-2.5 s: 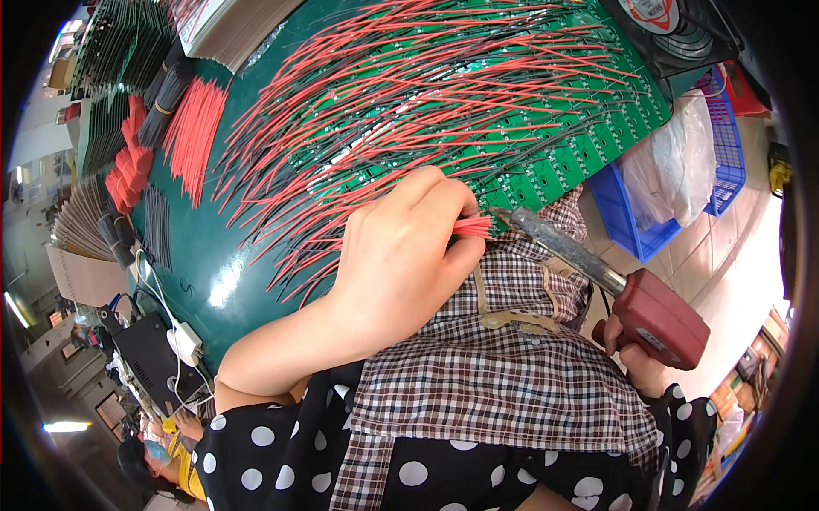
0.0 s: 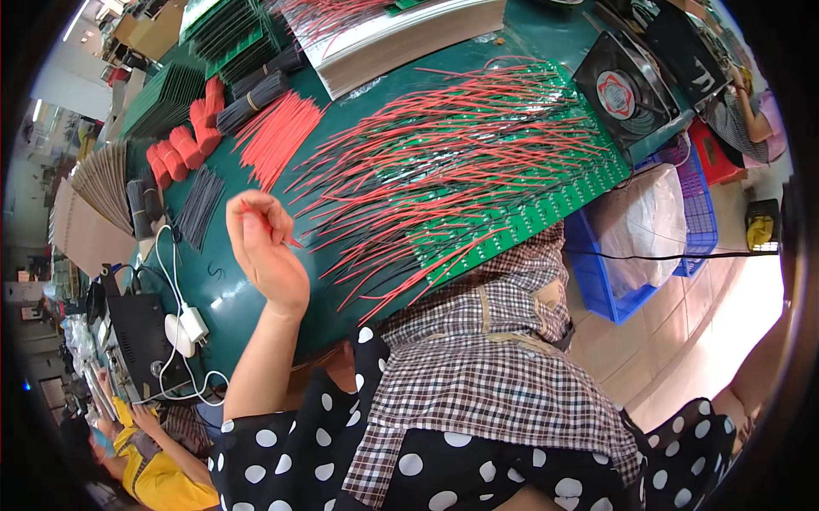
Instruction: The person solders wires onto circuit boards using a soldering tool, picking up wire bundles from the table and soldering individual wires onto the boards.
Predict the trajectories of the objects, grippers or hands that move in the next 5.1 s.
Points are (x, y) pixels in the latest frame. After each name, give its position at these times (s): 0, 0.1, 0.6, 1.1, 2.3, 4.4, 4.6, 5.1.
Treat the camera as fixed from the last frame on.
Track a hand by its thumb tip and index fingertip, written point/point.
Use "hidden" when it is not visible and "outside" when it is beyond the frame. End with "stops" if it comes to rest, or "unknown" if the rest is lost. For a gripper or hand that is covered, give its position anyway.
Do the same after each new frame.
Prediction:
dark red soldering gun: hidden hidden (608, 220) (597, 201) (566, 246) (628, 333) (624, 333) (620, 344)
small bunch of red wires: (266, 224) (264, 235) (508, 255) (540, 243) (511, 328) hidden hidden hidden
left hand: (250, 197)/(270, 197) (237, 208)/(260, 204) (515, 257)/(497, 296) (545, 238)/(540, 258) (556, 298)/(557, 297) (492, 272)/(513, 244) stops

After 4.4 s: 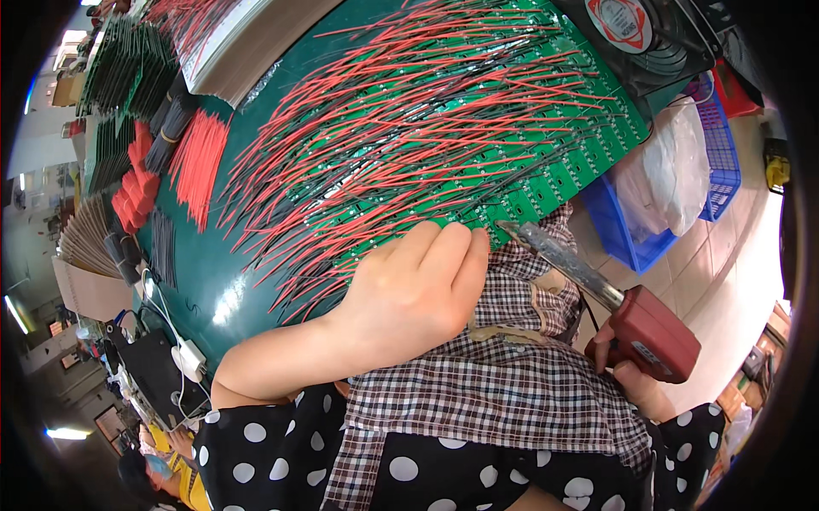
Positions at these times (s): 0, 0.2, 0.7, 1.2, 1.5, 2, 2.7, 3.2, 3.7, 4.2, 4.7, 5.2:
dark red soldering gun: (632, 318) (629, 316) (627, 319) (644, 306) (642, 306) (624, 322) (654, 298) (638, 310) (647, 305) (666, 286) (669, 287) (650, 302)
small bunch of red wires: hidden hidden hidden hidden hidden hidden (519, 218) (521, 216) (530, 215) (542, 215) (557, 184) (552, 195)
left hand: (454, 268)/(475, 234) (454, 267)/(475, 233) (457, 266)/(476, 231) (455, 264)/(475, 230) (475, 251)/(500, 218) (469, 252)/(490, 216) (483, 235)/(509, 205) (484, 236)/(510, 205) (484, 236)/(510, 207) (493, 230)/(515, 203) (508, 229)/(538, 191) (501, 230)/(527, 198)
right hand: (613, 372)/(602, 326) (602, 376)/(600, 334) (594, 373)/(603, 323) (636, 360)/(610, 313) (633, 362)/(618, 301) (593, 372)/(609, 310) (646, 350)/(619, 301) (604, 368)/(614, 307) (625, 366)/(619, 297) (661, 342)/(629, 289) (669, 339)/(634, 287) (632, 357)/(622, 311)

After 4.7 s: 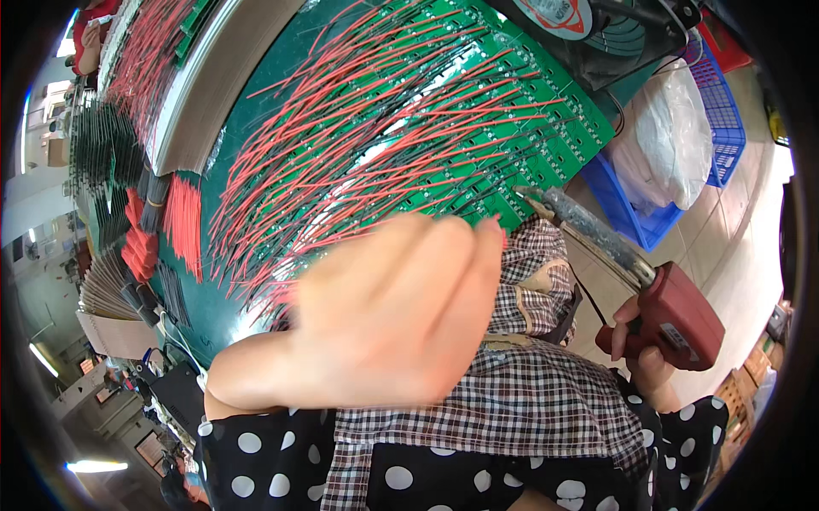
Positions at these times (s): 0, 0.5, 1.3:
dark red soldering gun: (660, 298) (641, 311) (662, 298)
small bunch of red wires: (496, 220) (497, 227) (498, 238)
left hand: (445, 273)/(471, 234) (455, 261)/(477, 227) (460, 256)/(488, 218)
right hand: (653, 362)/(625, 293) (619, 372)/(612, 319) (654, 361)/(626, 297)

